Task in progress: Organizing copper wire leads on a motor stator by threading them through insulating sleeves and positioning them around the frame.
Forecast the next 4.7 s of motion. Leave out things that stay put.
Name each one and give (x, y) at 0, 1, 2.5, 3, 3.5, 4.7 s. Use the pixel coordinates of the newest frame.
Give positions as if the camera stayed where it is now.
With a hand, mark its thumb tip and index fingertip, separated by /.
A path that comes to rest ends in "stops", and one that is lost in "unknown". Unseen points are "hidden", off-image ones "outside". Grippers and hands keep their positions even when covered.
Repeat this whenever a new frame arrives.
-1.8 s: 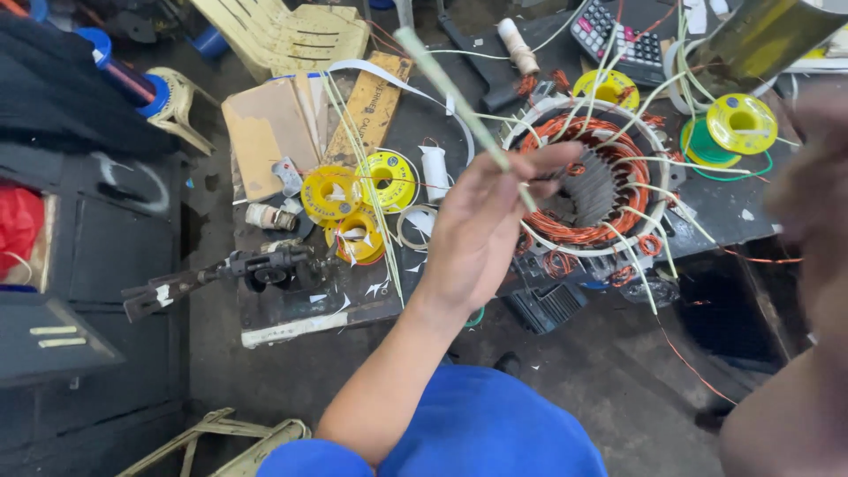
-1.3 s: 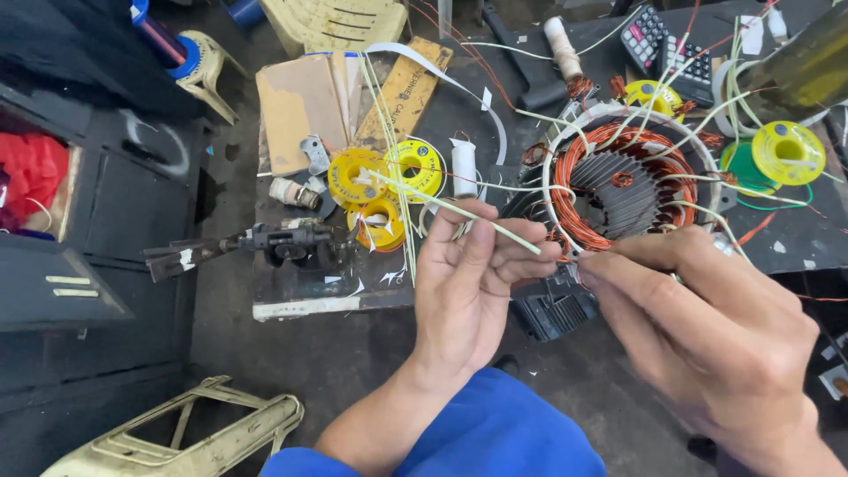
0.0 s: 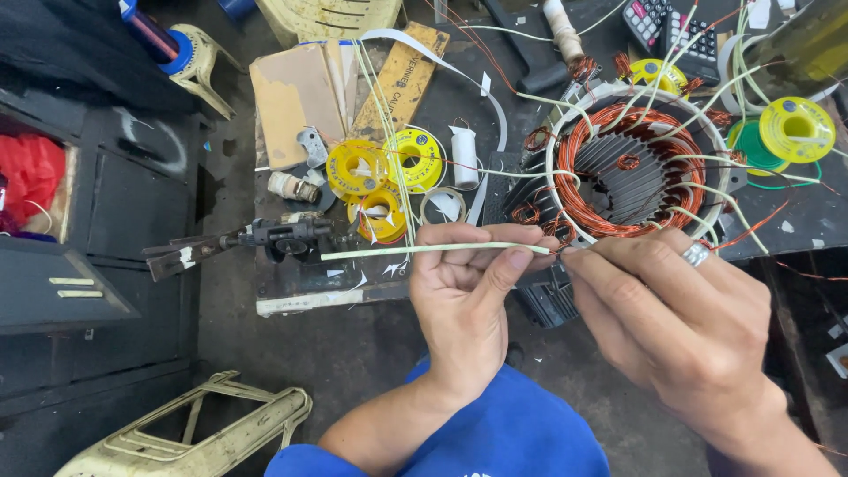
pale green insulating sleeve: (437, 248) (397, 200) hidden hidden (618, 303) (658, 269)
copper wire lead: (559, 252) (562, 234) hidden hidden (630, 429) (653, 365)
left hand: (523, 251)/(482, 239) (511, 235)/(484, 225) (703, 156)/(701, 160) (667, 198)/(618, 213) (657, 266)/(616, 244) (535, 256)/(532, 223)
right hand: (573, 255)/(575, 257) (639, 214)/(627, 203) outside/(765, 14) outside (712, 440)/(725, 468) (656, 256)/(647, 243)

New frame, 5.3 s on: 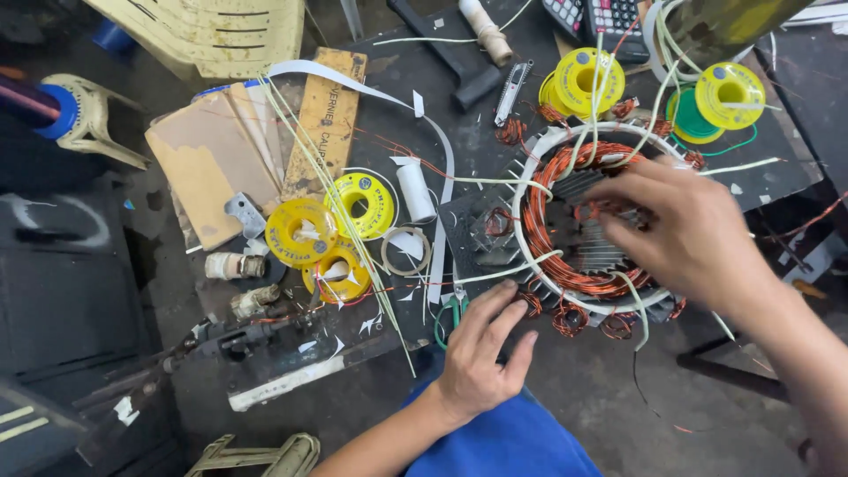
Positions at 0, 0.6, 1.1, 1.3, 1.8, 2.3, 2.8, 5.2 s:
copper wire lead: hidden (679, 268) (672, 283) (694, 270) (735, 265) (668, 255) (644, 234) (426, 309)
left hand: (533, 331)/(524, 304) (655, 286)/(647, 275) (655, 283)/(637, 284) (669, 298)/(674, 256) (724, 297)/(733, 278) (697, 313)/(706, 298) (660, 235)/(670, 208) outside
right hand: (602, 229)/(580, 210) (692, 278)/(708, 235) (686, 280)/(698, 275) (714, 278)/(710, 272) (713, 272)/(730, 263) (675, 233)/(674, 237) (640, 267)/(613, 251) (680, 291)/(662, 277)

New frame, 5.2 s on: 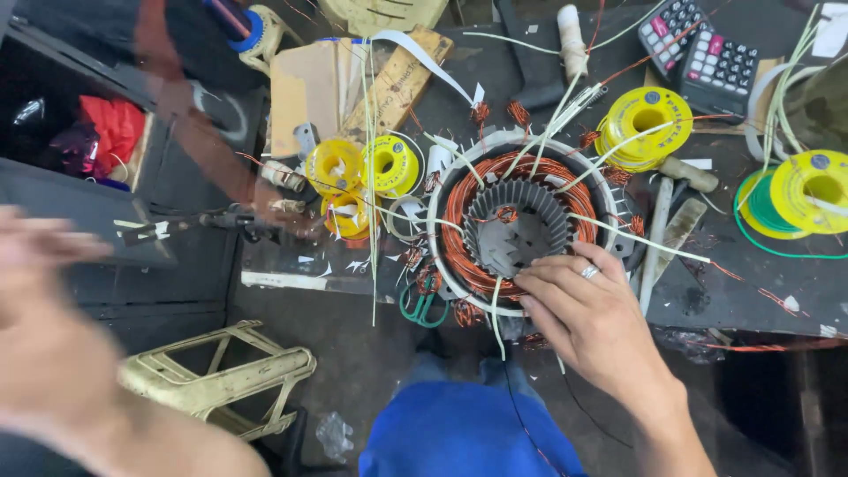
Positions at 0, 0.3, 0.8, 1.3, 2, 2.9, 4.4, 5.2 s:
pale green insulating sleeve: hidden hidden hidden (404, 274) (367, 296) (362, 285) hidden hidden
long pale green sleeving length: (371, 179) (371, 179) (371, 179) (371, 201) (361, 207) (348, 207) (337, 211) (341, 195)
green-handled scissors: (424, 301) (424, 301) (424, 301) (424, 301) (424, 301) (424, 301) (349, 341) (371, 346)
left hand: (6, 239)/(80, 244) (294, 277)/(302, 273) (352, 315)/(354, 314) (376, 319)/(381, 316) (371, 310)/(375, 303) (371, 288)/(387, 290) (316, 321)/(324, 327) (324, 330)/(331, 337)
right hand: (522, 299)/(515, 281) (530, 327)/(520, 296) (362, 364)/(367, 358) (397, 274)/(405, 279) (356, 314)/(365, 310) (339, 337)/(339, 326) (321, 348)/(337, 330) (346, 354)/(351, 344)

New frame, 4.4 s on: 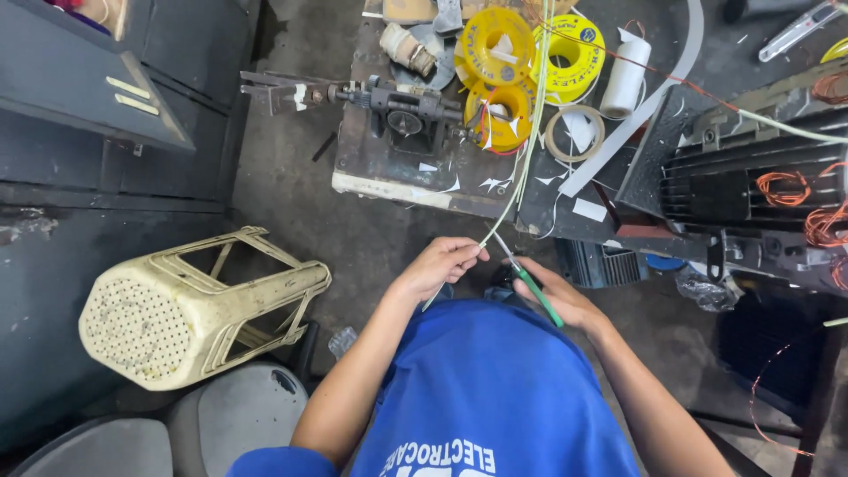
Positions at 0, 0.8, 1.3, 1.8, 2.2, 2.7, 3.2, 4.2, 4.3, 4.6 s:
pale green insulating sleeve: (450, 274) (450, 281) (486, 262) (588, 212) (627, 271) outside outside outside outside outside
long pale green sleeving length: (537, 113) (675, 164) stops
green-handled scissors: (526, 277) (516, 281) (580, 201) (583, 211) stops
copper wire lead: hidden hidden hidden hidden hidden hidden outside (822, 440) (824, 440) (812, 436)
left hand: (478, 249)/(486, 257) (476, 259)/(482, 268) (496, 228)/(505, 224) (576, 157)/(581, 164) (604, 142)/(597, 132) unknown
right hand: (509, 284)/(501, 262) (504, 290)/(501, 278) (567, 215)/(587, 198) (580, 229)/(569, 238) (602, 301)/(601, 301) (819, 426)/(789, 431) outside outside outside outside

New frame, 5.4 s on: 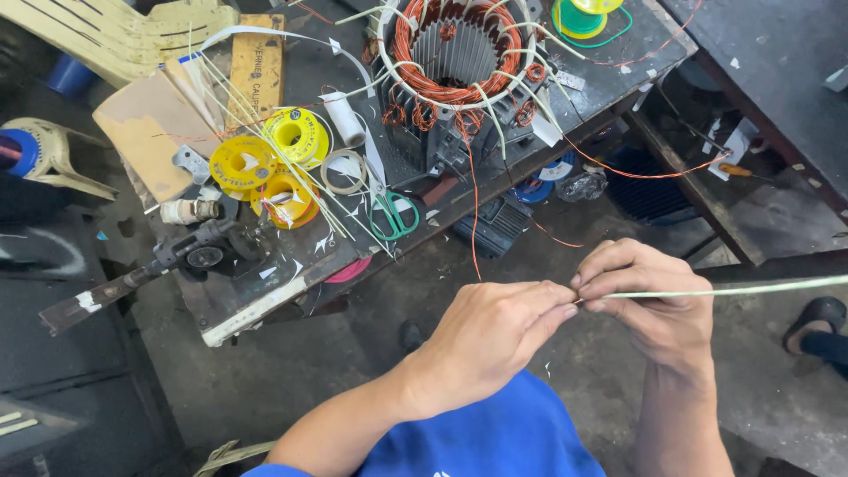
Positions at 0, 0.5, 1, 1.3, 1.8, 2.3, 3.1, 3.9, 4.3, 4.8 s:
pale green insulating sleeve: (726, 290) (719, 278) (714, 277) (719, 286) (715, 268) (712, 279) (723, 248) (759, 129) (701, 75) outside
copper wire lead: (476, 225) (480, 224) (484, 223) (481, 223) (498, 220) (496, 217) (506, 194) (653, 159) (613, 83) (545, 41)
left hand: (571, 312)/(572, 307) (572, 315)/(576, 309) (579, 315)/(582, 312) (580, 318)/(579, 308) (598, 322)/(593, 308) (580, 294)/(588, 283) (586, 263)/(585, 256) (619, 163)/(635, 134) (594, 91)/(615, 80) (528, 60)/(549, 48)
right hand: (586, 303)/(580, 296) (587, 302)/(584, 299) (590, 306)/(585, 300) (592, 304)/(588, 297) (603, 308)/(592, 296) (590, 294)/(588, 279) (639, 270)/(635, 257) (714, 135)/(703, 132) (649, 75)/(654, 78) (569, 30)/(584, 33)

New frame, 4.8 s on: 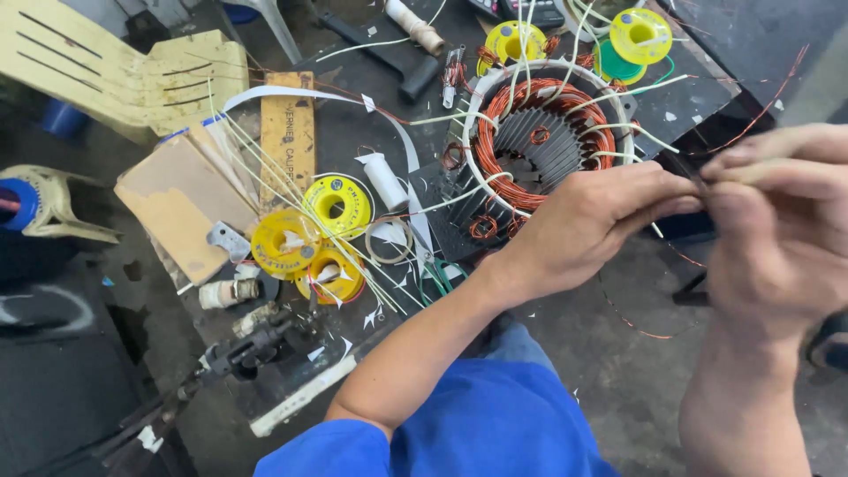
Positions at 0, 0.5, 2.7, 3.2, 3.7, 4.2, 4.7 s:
pale green insulating sleeve: outside (819, 39) (598, 170) (598, 204) stops
copper wire lead: (702, 192) (717, 117) hidden hidden hidden hidden hidden
left hand: (684, 213)/(702, 196) (684, 123)/(708, 115) (563, 182)/(548, 183) (562, 251)/(547, 216) (415, 262)/(408, 248) (422, 261)/(416, 272) (435, 323)/(429, 332)
right hand: (722, 173)/(740, 178) (766, 84)/(765, 79) unknown

